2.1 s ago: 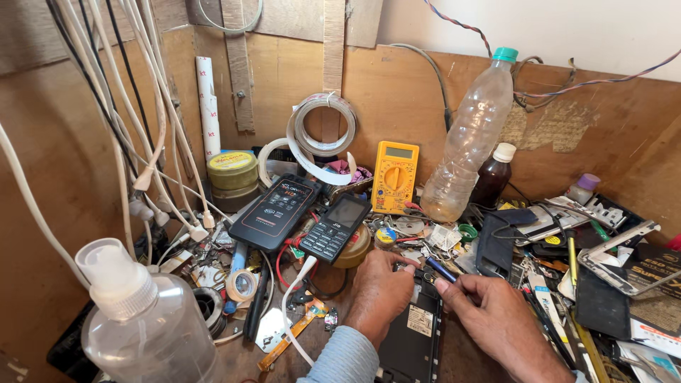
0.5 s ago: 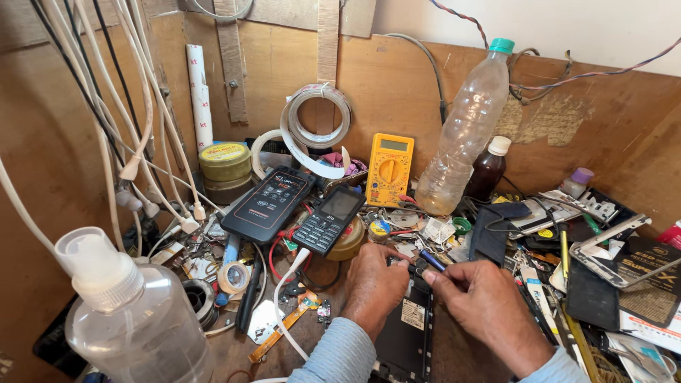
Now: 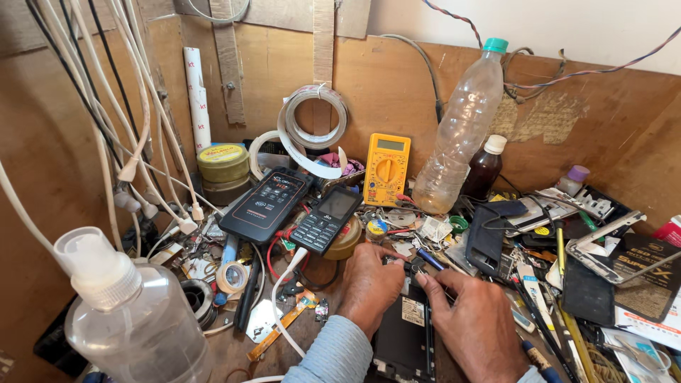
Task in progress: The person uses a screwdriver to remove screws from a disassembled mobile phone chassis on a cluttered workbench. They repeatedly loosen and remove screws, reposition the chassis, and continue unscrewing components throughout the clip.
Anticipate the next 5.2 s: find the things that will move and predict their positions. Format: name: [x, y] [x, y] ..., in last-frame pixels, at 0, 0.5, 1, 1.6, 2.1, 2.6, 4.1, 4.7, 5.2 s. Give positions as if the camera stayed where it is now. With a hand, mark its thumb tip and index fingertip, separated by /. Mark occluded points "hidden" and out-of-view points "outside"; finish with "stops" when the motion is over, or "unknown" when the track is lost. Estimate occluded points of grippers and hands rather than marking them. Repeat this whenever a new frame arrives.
metal tweezers: [438, 285] [437, 282] [448, 263] [451, 281] [448, 281] [453, 274] [448, 273] stops
right hand: [417, 275]/[432, 280] [421, 276]/[436, 284] [449, 264]/[453, 278] [444, 284]/[450, 289] [441, 287]/[451, 290] [447, 275]/[452, 287] [434, 271]/[444, 284] [431, 270]/[439, 283] [428, 271]/[440, 288]

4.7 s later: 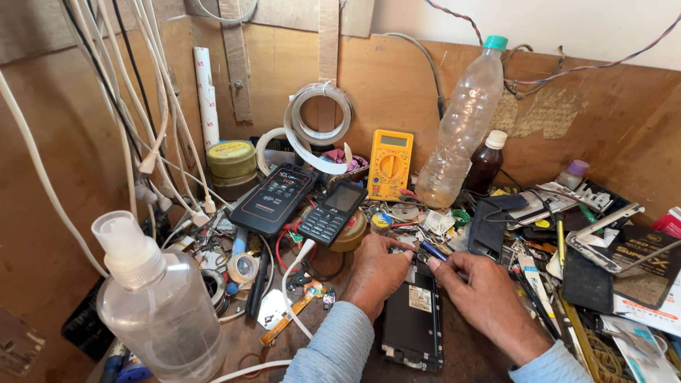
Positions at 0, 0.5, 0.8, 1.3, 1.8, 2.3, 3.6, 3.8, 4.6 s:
metal tweezers: [449, 269] [449, 271] [449, 271] [448, 271] [447, 267] [443, 271] [446, 268] [475, 262] [498, 281]
left hand: [408, 255]/[408, 249] [410, 257]/[407, 251] [410, 258]/[407, 252] [410, 257]/[407, 253] [409, 257]/[409, 252] [407, 257]/[404, 253] [409, 255]/[402, 249] [411, 254]/[406, 248] [442, 248]/[428, 241]
right hand: [434, 263]/[443, 276] [431, 265]/[443, 281] [432, 265]/[444, 283] [431, 267]/[444, 284] [431, 267]/[447, 291] [422, 262]/[435, 268] [434, 265]/[449, 275] [462, 255]/[461, 278] [474, 281]/[469, 296]

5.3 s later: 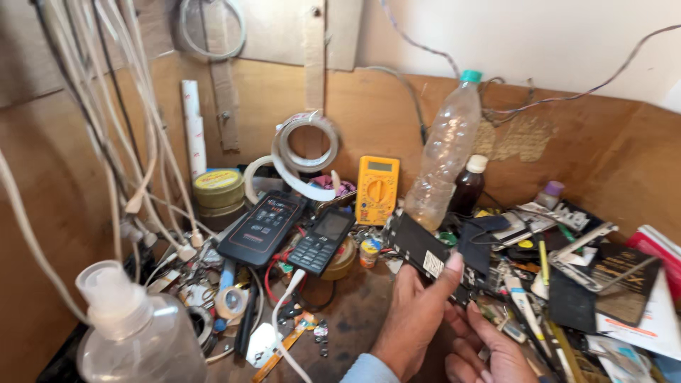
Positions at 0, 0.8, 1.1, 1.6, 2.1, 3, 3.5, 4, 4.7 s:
black phone chassis: [428, 256] [413, 268] [408, 271] [412, 272] [416, 271] [426, 264] [424, 263] [423, 268] [444, 262]
metal tweezers: [477, 308] [467, 315] [444, 329] [438, 329] [441, 328] [450, 311] [457, 316] [450, 311] [510, 279]
left hand: [453, 259]/[448, 268] [376, 234]/[430, 243] [375, 238]/[427, 255] [374, 239]/[435, 257] [377, 238]/[443, 254] [395, 233]/[449, 255] [391, 234]/[447, 255] [383, 243]/[440, 250] [403, 227]/[471, 241]
right hand: [476, 309]/[459, 315] [464, 323]/[452, 333] [443, 332]/[448, 355] [439, 331]/[451, 366] [438, 331]/[454, 367] [440, 316]/[471, 336] [441, 315]/[453, 320] [444, 313]/[460, 326] [509, 277]/[494, 303]

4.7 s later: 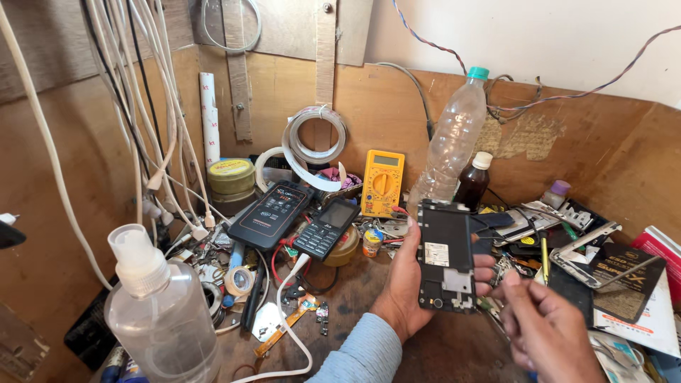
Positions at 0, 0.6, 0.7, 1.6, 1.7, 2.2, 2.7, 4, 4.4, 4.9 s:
black phone chassis: [446, 255] [484, 269] [500, 261] [412, 298] [413, 306] [421, 317] stops
metal tweezers: [511, 274] [548, 270] [557, 282] [505, 332] [489, 324] [456, 275] [452, 271] [461, 273] stops
left hand: [407, 221]/[474, 236] [436, 221]/[489, 257] [457, 246]/[473, 249] [416, 260]/[406, 239] [417, 268]/[409, 248] [414, 285]/[411, 265] [417, 283]/[415, 263] [420, 277]/[419, 265] stops
right hand: [510, 272]/[494, 298] [522, 266]/[527, 285] [534, 267]/[534, 285] [513, 304]/[481, 318] [488, 302]/[467, 310] [446, 275]/[444, 272] [440, 279]/[438, 263] [450, 277]/[449, 272] [449, 278]/[448, 274] [449, 277]/[447, 277]

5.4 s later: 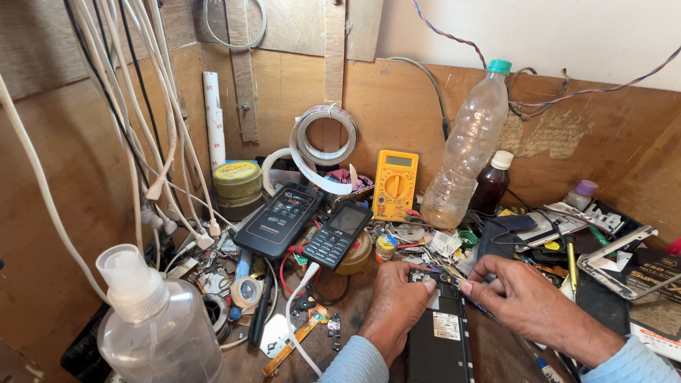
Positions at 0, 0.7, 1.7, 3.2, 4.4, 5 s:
black phone chassis: [438, 331] [438, 330] [431, 318] [406, 311] [416, 292] [417, 296]
metal tweezers: [470, 282] [466, 279] [496, 280] [478, 286] stops
left hand: [436, 283]/[433, 272] [429, 281]/[432, 271] [437, 267]/[420, 256] [452, 325]/[405, 268] [456, 315]/[414, 262] [457, 322]/[417, 265]
right hand: [460, 286]/[475, 295] [461, 283]/[467, 278] [496, 285]/[489, 301] [477, 290]/[477, 310] [468, 288]/[487, 320] [467, 292]/[488, 321]

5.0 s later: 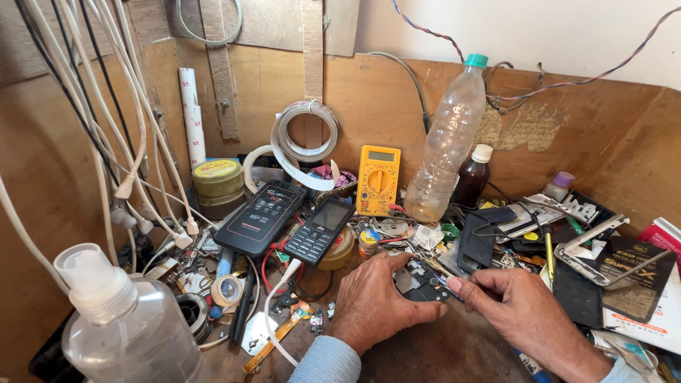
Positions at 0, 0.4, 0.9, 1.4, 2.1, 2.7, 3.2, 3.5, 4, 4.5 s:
black phone chassis: [402, 289] [402, 294] [402, 297] [405, 295] [489, 243] [420, 237] [419, 241] stops
metal tweezers: [460, 279] [466, 284] [466, 285] [481, 280] [588, 292] [487, 285] [464, 291] stops
left hand: [440, 313]/[402, 259] [441, 323]/[410, 264] [441, 325]/[412, 266] [443, 322]/[417, 262] [448, 244]/[429, 237] [434, 252]/[433, 242] [431, 255]/[436, 249] stops
right hand: [451, 285]/[472, 312] [454, 290]/[469, 296] [455, 292]/[472, 298] [471, 278]/[480, 298] [551, 271]/[543, 282] [496, 271]/[475, 289] [460, 294]/[469, 300] [462, 297]/[472, 302] [458, 294]/[467, 298] [457, 292]/[464, 294]

